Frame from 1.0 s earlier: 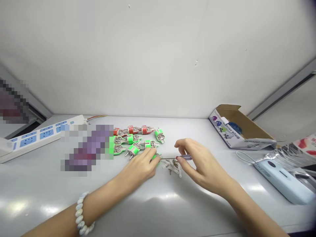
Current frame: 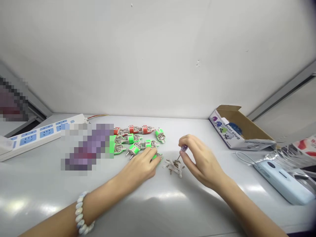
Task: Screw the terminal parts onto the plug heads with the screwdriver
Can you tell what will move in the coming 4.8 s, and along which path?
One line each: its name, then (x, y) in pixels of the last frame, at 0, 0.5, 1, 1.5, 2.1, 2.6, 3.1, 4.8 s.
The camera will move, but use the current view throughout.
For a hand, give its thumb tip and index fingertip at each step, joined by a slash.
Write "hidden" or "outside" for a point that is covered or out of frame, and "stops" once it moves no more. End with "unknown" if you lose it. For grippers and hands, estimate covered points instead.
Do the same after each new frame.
purple-handled screwdriver: (182, 153) (172, 154) (187, 144) (187, 140) (173, 155) (177, 151) (180, 149) (181, 157)
green plug head: (156, 157) (157, 163) (156, 162) (156, 162) (156, 163) (156, 156) (151, 132) (147, 136)
left hand: (149, 161)/(158, 162) (153, 166)/(161, 165) (152, 165)/(161, 164) (152, 166)/(161, 164) (152, 166)/(161, 162) (153, 156)/(162, 152) (147, 134)/(155, 130) unknown
right hand: (183, 150)/(180, 153) (174, 154)/(168, 157) (183, 141)/(180, 146) (184, 141)/(182, 145) (173, 156)/(170, 159) (177, 151)/(175, 154) (179, 150)/(177, 153) (178, 154)/(173, 157)

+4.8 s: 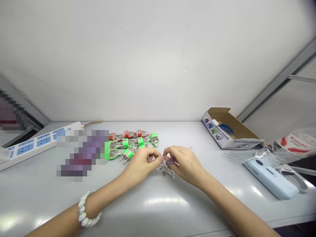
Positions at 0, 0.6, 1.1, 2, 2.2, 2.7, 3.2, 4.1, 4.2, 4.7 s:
purple-handled screwdriver: (173, 159) (172, 159) (174, 155) (179, 145) (178, 145) (173, 154) (180, 150) (168, 155) stops
green plug head: (144, 148) (144, 148) (144, 148) (144, 148) (144, 148) (145, 152) (147, 163) (151, 170) stops
right hand: (170, 157)/(165, 160) (176, 158)/(172, 162) (173, 155)/(172, 159) (181, 146)/(178, 151) (179, 146)/(175, 148) (173, 153)/(173, 158) (176, 142)/(176, 150) (169, 147)/(169, 155) (167, 149)/(169, 155) (170, 148)/(171, 158)

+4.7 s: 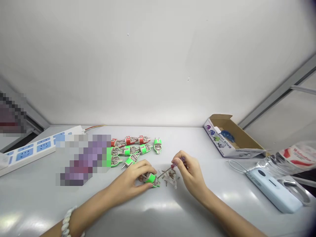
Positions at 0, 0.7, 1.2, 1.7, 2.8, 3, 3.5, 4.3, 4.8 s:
right hand: (173, 157)/(175, 167) (175, 158)/(178, 168) (176, 160)/(177, 169) (176, 164)/(175, 166) (177, 166)/(170, 160) (176, 160)/(173, 162) (177, 161)/(175, 165) (178, 158)/(179, 163) (176, 159)/(179, 165)

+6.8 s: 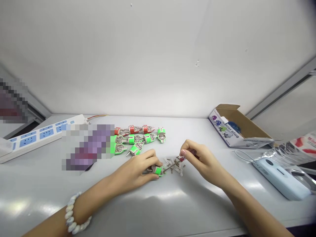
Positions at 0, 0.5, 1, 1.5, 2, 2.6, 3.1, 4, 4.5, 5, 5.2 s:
purple-handled screwdriver: (180, 161) (181, 162) (180, 161) (180, 163) (179, 162) (180, 162) (180, 164) (186, 156) (184, 155) (174, 164) (173, 166)
left hand: (159, 175)/(162, 172) (158, 174)/(162, 171) (157, 175)/(161, 171) (151, 176)/(159, 176) (151, 176)/(158, 176) (150, 175)/(158, 177) (150, 176)/(158, 177) (150, 176)/(158, 177) (151, 176)/(160, 176) (155, 173)/(161, 172) (155, 173)/(161, 173)
right hand: (180, 149)/(185, 160) (182, 155)/(180, 159) (182, 153)/(182, 158) (182, 157)/(180, 160) (182, 159)/(182, 159) (183, 158)/(176, 156) (181, 158)/(179, 159) (183, 154)/(185, 159) (181, 154)/(183, 159) (172, 165)/(168, 171) (169, 167)/(169, 175)

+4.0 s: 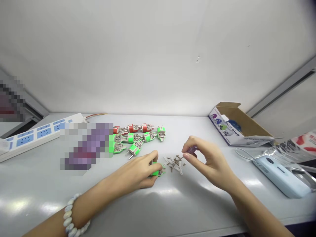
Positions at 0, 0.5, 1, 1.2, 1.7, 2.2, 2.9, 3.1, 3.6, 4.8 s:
purple-handled screwdriver: (186, 155) (184, 154) (173, 163) (173, 165) (178, 161) (176, 157) (191, 148) (193, 148) (197, 144) (196, 143)
green plug head: (156, 170) (156, 171) (157, 169) (157, 170) (154, 165) (156, 164) (159, 169) (160, 172) (153, 149) (152, 143)
green plug head: (161, 132) (161, 132) (161, 132) (161, 132) (161, 132) (161, 132) (161, 132) (161, 132) (161, 132) (165, 127)
left hand: (150, 174)/(157, 176) (151, 175)/(159, 175) (154, 172)/(160, 171) (155, 172)/(161, 172) (152, 170)/(161, 170) (153, 167)/(163, 164) (156, 170)/(170, 165) (158, 174)/(174, 166) (151, 152)/(157, 147) (166, 124)/(168, 123)
right hand: (183, 153)/(185, 158) (181, 152)/(183, 158) (172, 164)/(167, 170) (168, 166)/(169, 174) (172, 164)/(169, 167) (174, 158)/(171, 161) (192, 140)/(187, 147) (197, 139)/(189, 147) (200, 136)/(193, 143) (198, 134)/(193, 144)

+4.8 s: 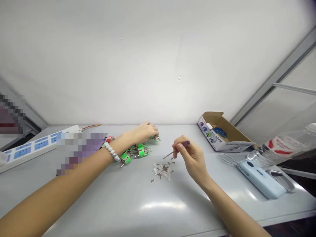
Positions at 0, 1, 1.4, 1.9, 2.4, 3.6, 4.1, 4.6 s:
purple-handled screwdriver: (177, 150) (171, 154) (171, 154) (177, 149) (167, 160) (164, 163) (162, 164) (161, 162)
green plug head: (155, 136) (141, 178) (144, 179) (147, 183) (145, 179) (146, 181) stops
left hand: (157, 134)/(159, 133) (139, 183)/(143, 179) (145, 184)/(157, 172) (162, 169)/(167, 167) (141, 186)/(150, 177) (146, 187)/(146, 184) stops
right hand: (178, 142)/(175, 151) (170, 146)/(171, 155) (170, 145)/(171, 154) (177, 140)/(177, 149) (166, 153)/(167, 161) (161, 156)/(166, 163) (159, 160)/(168, 159) (161, 157)/(164, 160)

